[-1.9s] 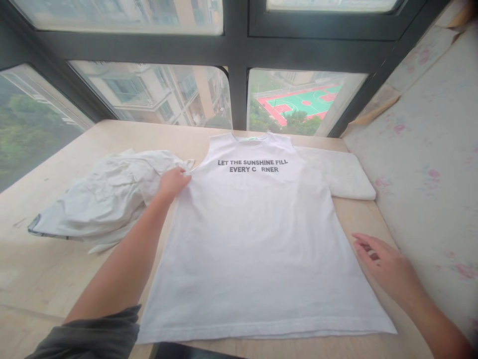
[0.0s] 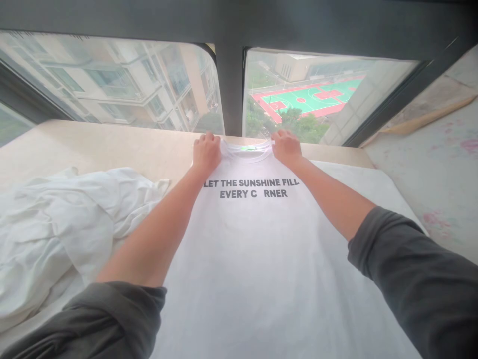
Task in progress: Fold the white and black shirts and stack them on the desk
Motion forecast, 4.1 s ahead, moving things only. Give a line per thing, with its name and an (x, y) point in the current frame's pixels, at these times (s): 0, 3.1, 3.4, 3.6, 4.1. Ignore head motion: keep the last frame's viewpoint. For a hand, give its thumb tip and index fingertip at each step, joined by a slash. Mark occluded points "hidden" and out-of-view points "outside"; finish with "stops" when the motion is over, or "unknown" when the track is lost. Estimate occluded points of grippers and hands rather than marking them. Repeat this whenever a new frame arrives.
white sleeveless shirt with black lettering: (258, 267) (268, 292) (278, 324) (291, 310) (290, 312)
right hand: (274, 145)/(272, 143) (149, 219)/(151, 208) (231, 197)/(227, 184) (257, 210)/(254, 199) (245, 209)/(251, 195)

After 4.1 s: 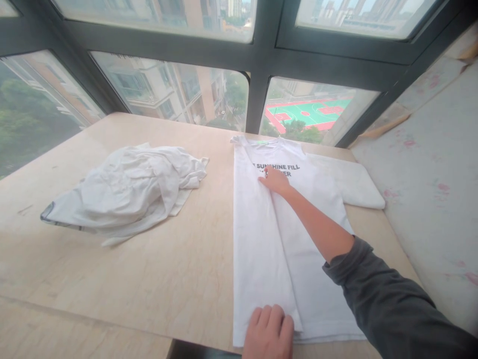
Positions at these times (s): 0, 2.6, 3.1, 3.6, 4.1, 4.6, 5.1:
white sleeveless shirt with black lettering: (290, 239) (286, 232) (285, 233) (288, 230) (288, 230) (282, 231) (287, 233)
right hand: (261, 180)/(264, 173) (242, 139)/(240, 135) (236, 147)/(232, 138) (289, 228)/(281, 210) (396, 307)/(399, 288) (369, 334)/(369, 344) (380, 355)/(365, 350)

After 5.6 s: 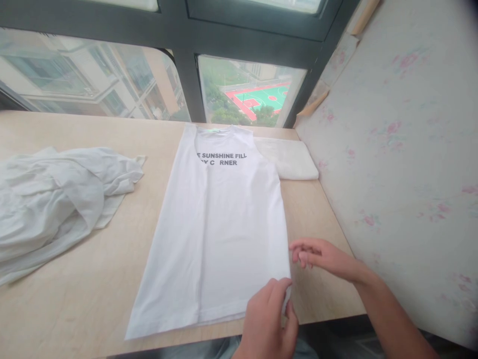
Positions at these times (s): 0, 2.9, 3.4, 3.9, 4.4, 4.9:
white sleeveless shirt with black lettering: (223, 221) (217, 227) (208, 218) (202, 221) (206, 224) (206, 224)
right hand: (295, 253)/(287, 251) (237, 132)/(239, 130) (219, 172)/(217, 174) (213, 177)/(204, 168) (235, 295)/(225, 281) (261, 331)/(244, 305)

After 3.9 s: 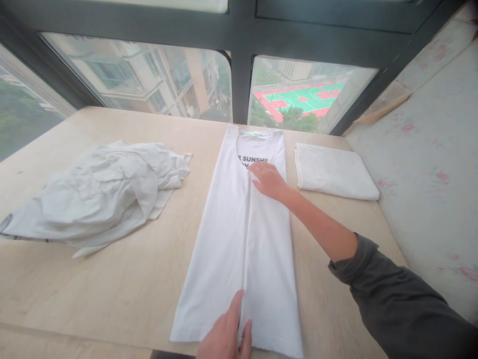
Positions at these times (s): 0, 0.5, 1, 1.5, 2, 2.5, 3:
white sleeveless shirt with black lettering: (245, 227) (250, 232) (250, 232) (269, 240) (272, 242) (272, 246) (272, 246)
left hand: (242, 323)/(241, 296) (240, 325)/(239, 292) (236, 358)/(239, 322) outside/(282, 353) outside/(278, 352) (291, 341)/(295, 311) outside
right hand: (255, 181)/(246, 171) (281, 321)/(270, 301) outside/(286, 332) outside/(291, 354) outside (322, 355)/(305, 325) outside/(311, 347)

